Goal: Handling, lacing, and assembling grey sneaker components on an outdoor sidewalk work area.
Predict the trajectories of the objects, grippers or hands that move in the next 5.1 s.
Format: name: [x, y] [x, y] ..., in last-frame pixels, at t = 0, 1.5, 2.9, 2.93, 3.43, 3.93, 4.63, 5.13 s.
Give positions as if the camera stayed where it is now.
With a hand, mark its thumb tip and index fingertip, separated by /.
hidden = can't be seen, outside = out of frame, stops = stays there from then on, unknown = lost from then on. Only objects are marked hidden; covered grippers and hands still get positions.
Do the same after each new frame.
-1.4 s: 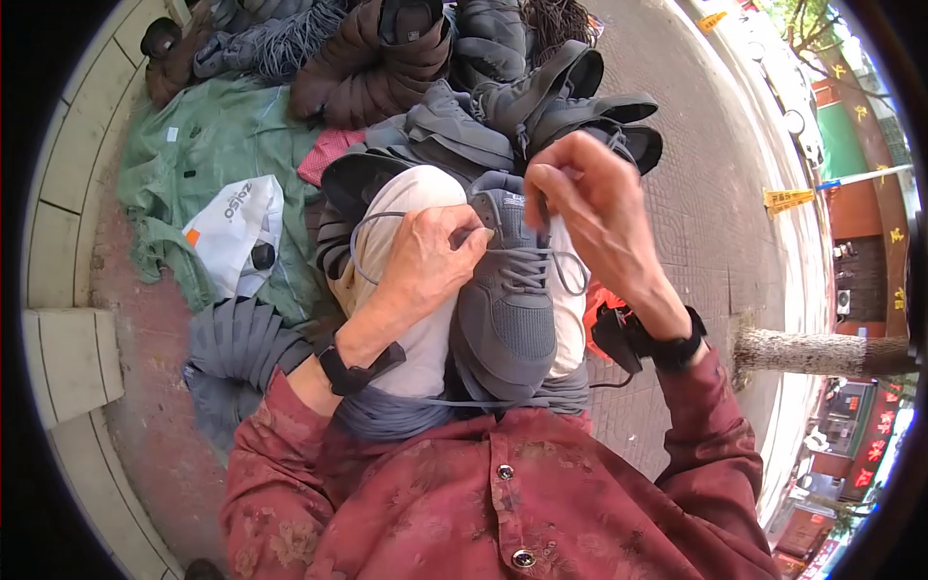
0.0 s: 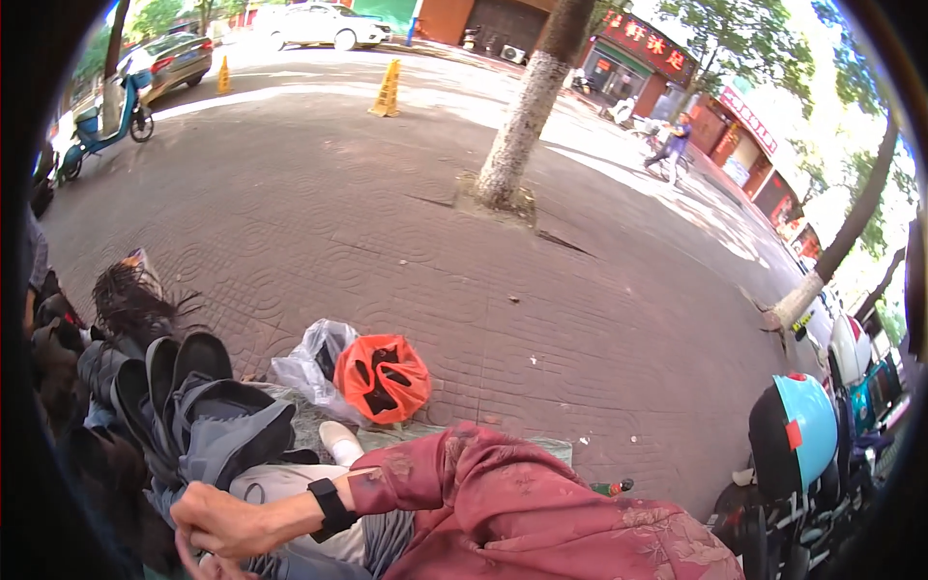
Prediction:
grey sneaker: hidden [296, 564] [296, 564] [296, 564] [290, 565] [277, 566] stops
grey shoelace: hidden [244, 551] [198, 577] [196, 577] [248, 533] [249, 551] [229, 572] [238, 570]
right hand: [198, 534]/[200, 529] [240, 316]/[241, 318] [224, 564]/[217, 571] [220, 557]/[212, 565] [322, 302]/[302, 291] [267, 426]/[258, 426] [251, 537]/[249, 534] [249, 537]/[244, 537]

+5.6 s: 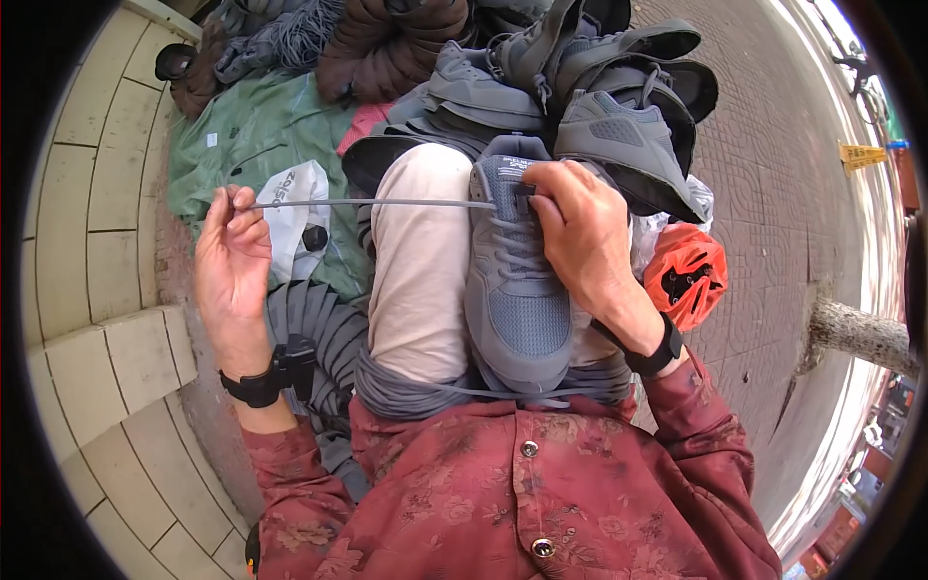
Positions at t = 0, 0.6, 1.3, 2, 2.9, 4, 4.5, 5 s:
grey shoelace: [493, 212] [447, 220] [467, 269] [502, 294] [500, 256] [521, 233] [527, 234] [516, 251]
left hand: [217, 192]/[230, 196] [244, 193]/[259, 193] [435, 219]/[446, 237] [488, 303]/[477, 299] [372, 221]/[385, 213] [490, 216]/[482, 212] [507, 211]/[497, 205] [502, 201]/[496, 194]
right hand: [542, 200]/[531, 185] [488, 243]/[487, 231] [499, 269]/[493, 240] [529, 287]/[516, 262] [531, 256]/[523, 239] [544, 273]/[551, 266] [561, 240]/[565, 224] [542, 216]/[546, 205]

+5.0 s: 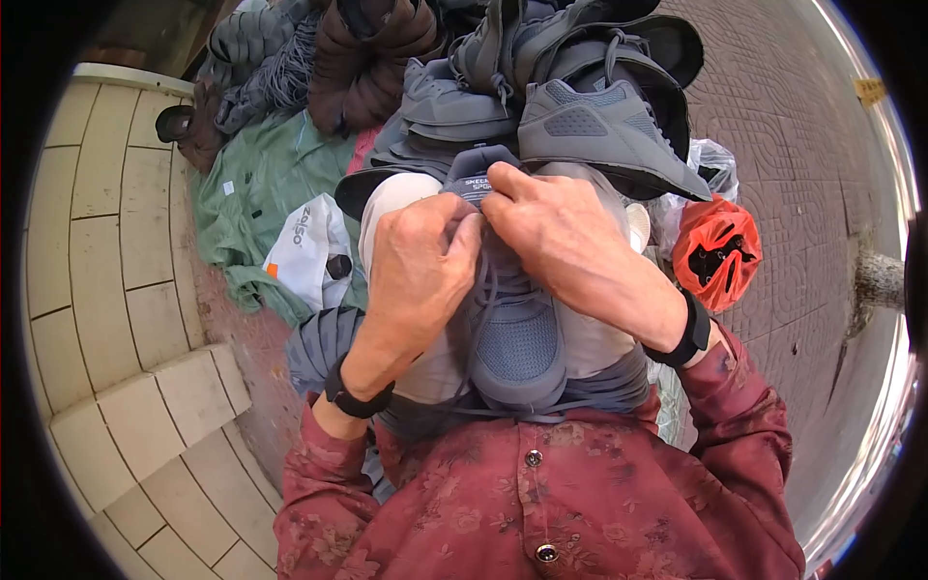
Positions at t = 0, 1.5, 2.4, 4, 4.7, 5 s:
grey shoelace: [493, 273] [502, 261] [494, 251] [498, 250] [496, 241] [493, 242]
left hand: [470, 224]/[465, 217] [474, 235]/[467, 230] [449, 241]/[455, 223] [481, 288]/[469, 284] [379, 259]/[382, 274] [194, 266]/[207, 272]
right hand: [516, 231]/[516, 219] [524, 211]/[515, 196] [540, 213]/[540, 199] [538, 224]/[526, 209] [585, 237]/[581, 222] [680, 230]/[673, 223]

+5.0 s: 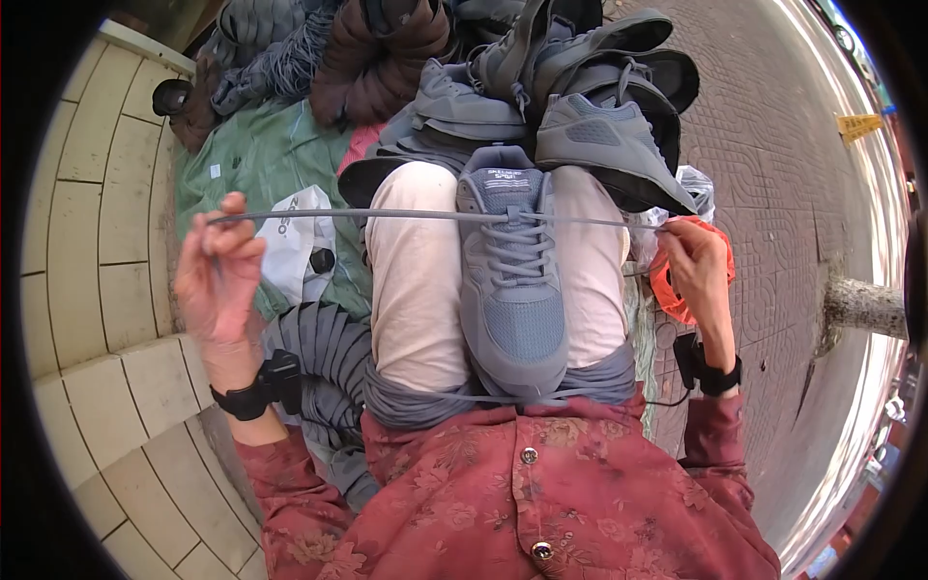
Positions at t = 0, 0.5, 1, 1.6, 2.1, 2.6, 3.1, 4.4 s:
grey shoelace: [513, 229] [515, 225] [509, 232] [510, 233] [507, 231] [499, 245] [497, 246] [542, 233]
left hand: [199, 221]/[212, 229] [183, 247]/[207, 165] [447, 212]/[447, 225] [445, 215]/[448, 232] [449, 217]/[451, 229] [463, 214]/[457, 227] [449, 219]/[443, 227] [523, 208]/[521, 205]
right hand: [668, 240]/[661, 234] [754, 224]/[745, 199] [572, 216]/[568, 217] [577, 212]/[573, 212] [561, 208]/[565, 205] [516, 201]/[511, 190] [488, 215]/[474, 196] [588, 194]/[589, 188]

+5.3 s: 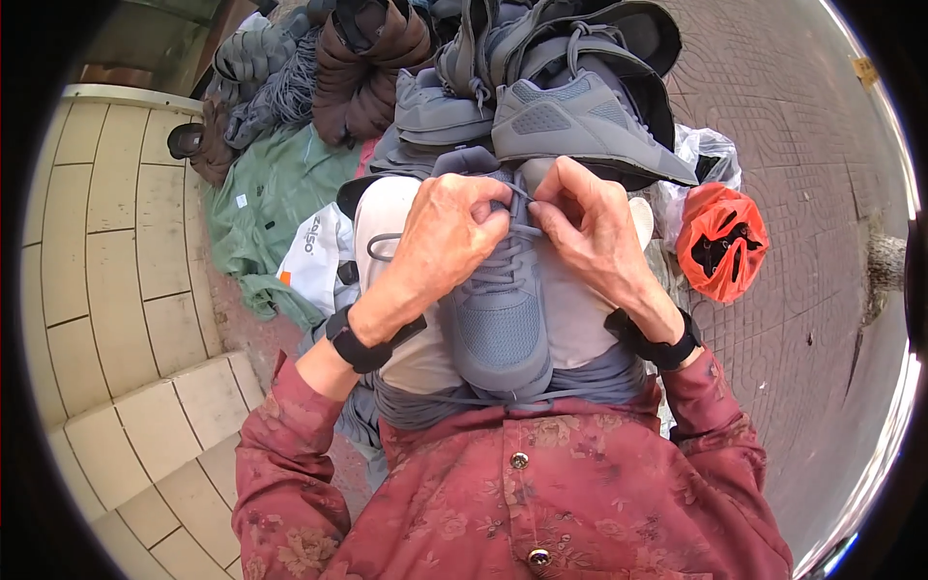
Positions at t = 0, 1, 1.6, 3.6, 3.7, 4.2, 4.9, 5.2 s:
grey shoelace: [513, 236] [514, 239] [492, 232] [473, 228] [470, 231] [475, 229] [404, 196] [417, 223]
left hand: [496, 222]/[501, 204] [499, 212]/[498, 204] [448, 203]/[440, 206] [312, 225]/[310, 207] [413, 250]/[421, 245] [427, 254]/[438, 240] [371, 111]/[362, 155] [374, 34]/[415, 38]
right hand: [540, 211]/[551, 200] [539, 209]/[548, 200] [574, 197]/[575, 196] [531, 166]/[515, 174] [523, 166]/[505, 176] [664, 64]/[650, 66] [414, 176]/[408, 149] [453, 21]/[479, 37]

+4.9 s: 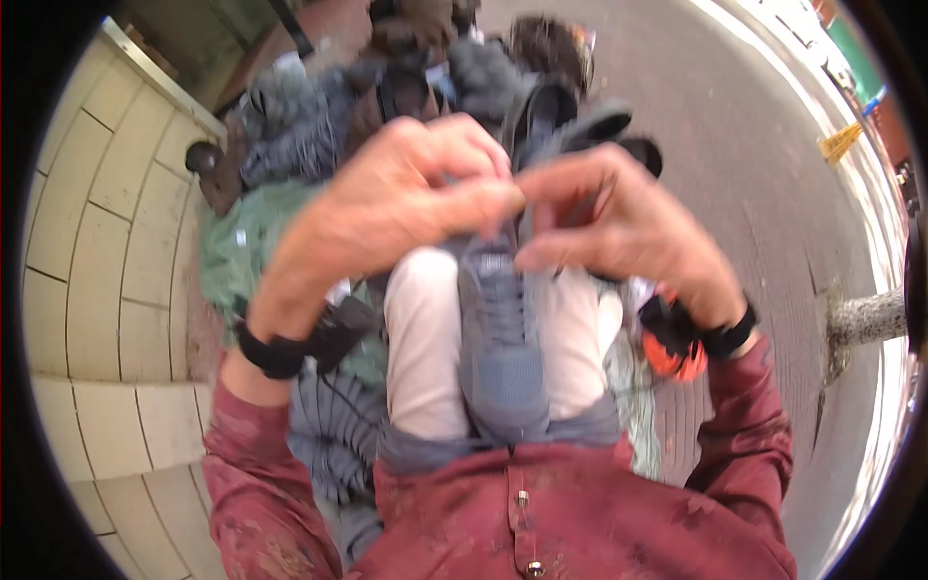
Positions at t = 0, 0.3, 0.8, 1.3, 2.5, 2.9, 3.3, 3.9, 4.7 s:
grey shoelace: [508, 261] [532, 275] [548, 250] [553, 265] [481, 302] [486, 285] [503, 287] [505, 284] [514, 311]
left hand: [506, 203]/[481, 228] [533, 162]/[540, 167] [534, 215]/[540, 238] [516, 246]/[523, 249] [478, 275]/[484, 294] [478, 267]/[482, 266] [504, 286]/[503, 285] [494, 266]/[504, 276] [454, 310]/[466, 280]
right hand: [520, 249]/[510, 232] [593, 182]/[593, 188] [618, 199]/[610, 193] [596, 296]/[586, 301] [494, 292]/[489, 269] [503, 277]/[505, 259] [512, 281]/[507, 267] [519, 277]/[532, 270] [592, 297]/[587, 289]

